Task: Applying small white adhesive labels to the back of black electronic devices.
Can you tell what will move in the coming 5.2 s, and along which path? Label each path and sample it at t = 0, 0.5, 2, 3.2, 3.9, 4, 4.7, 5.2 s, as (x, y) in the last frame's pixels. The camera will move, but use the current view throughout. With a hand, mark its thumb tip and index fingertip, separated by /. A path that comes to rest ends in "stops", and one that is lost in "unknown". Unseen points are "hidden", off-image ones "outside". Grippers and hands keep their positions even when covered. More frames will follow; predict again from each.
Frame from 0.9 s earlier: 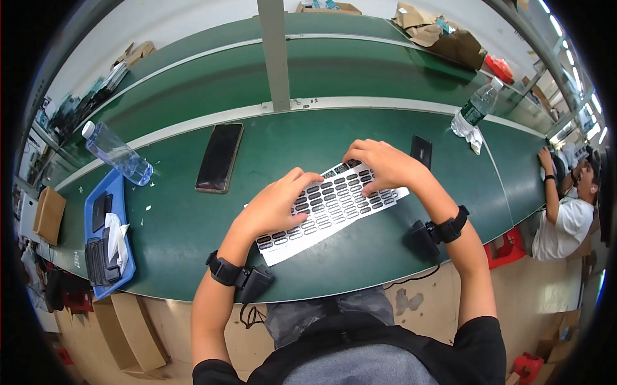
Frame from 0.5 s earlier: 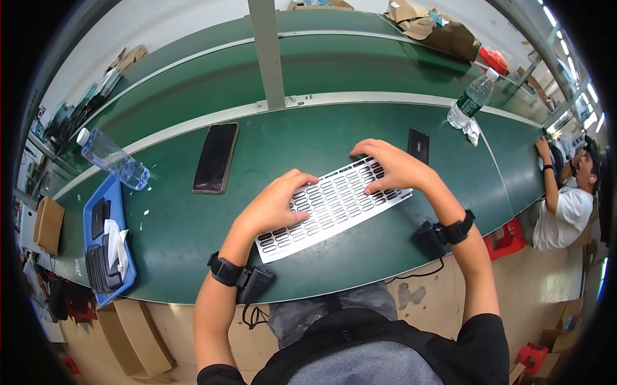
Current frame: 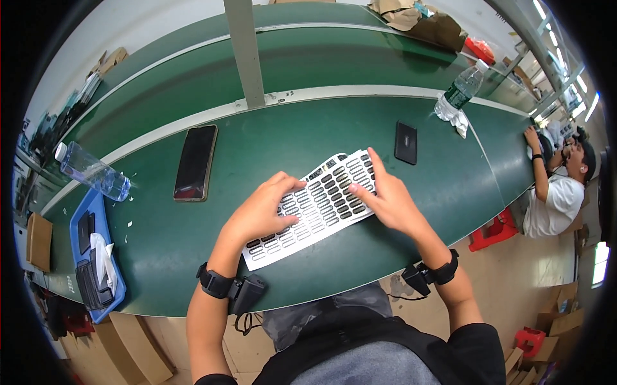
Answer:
stack of white label sheets: (316, 205) (321, 198) (299, 139) (296, 120) stops
black rectangular electronic device: (406, 142) (406, 142) (406, 142) (406, 142) (406, 142) (405, 145) (327, 171) (308, 180)
left hand: (297, 220)/(302, 186) (301, 217)/(304, 177) (246, 163)/(237, 148) (254, 166)/(250, 158) (247, 162)/(240, 147) (247, 159)/(242, 149) (282, 163)/(277, 152) (294, 173)/(292, 175)
right hand: (349, 186)/(373, 153) (374, 168)/(370, 126) (357, 139)/(358, 122) (357, 112)/(364, 101) (370, 119)/(385, 105) (392, 132)/(417, 125) (344, 167)/(342, 154) (321, 179)/(317, 179)

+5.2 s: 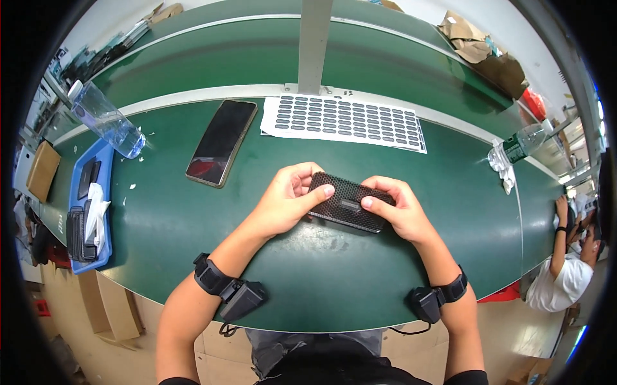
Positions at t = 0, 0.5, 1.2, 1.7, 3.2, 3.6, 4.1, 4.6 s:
black rectangular electronic device: (349, 203) (350, 202) (353, 187) (352, 208) (360, 197) (348, 192) (348, 189) (355, 188)
left hand: (332, 187)/(329, 188) (327, 191)/(327, 190) (321, 205)/(332, 162) (350, 212)/(325, 177) (352, 183)/(338, 180) (351, 192)/(338, 162) (341, 171)/(332, 147) (344, 205)/(338, 180)
right hand: (361, 202)/(356, 200) (372, 185)/(363, 199) (370, 193)/(372, 162) (353, 213)/(365, 174) (370, 187)/(363, 174) (373, 184)/(379, 150) (379, 175)/(378, 152) (367, 194)/(364, 168)

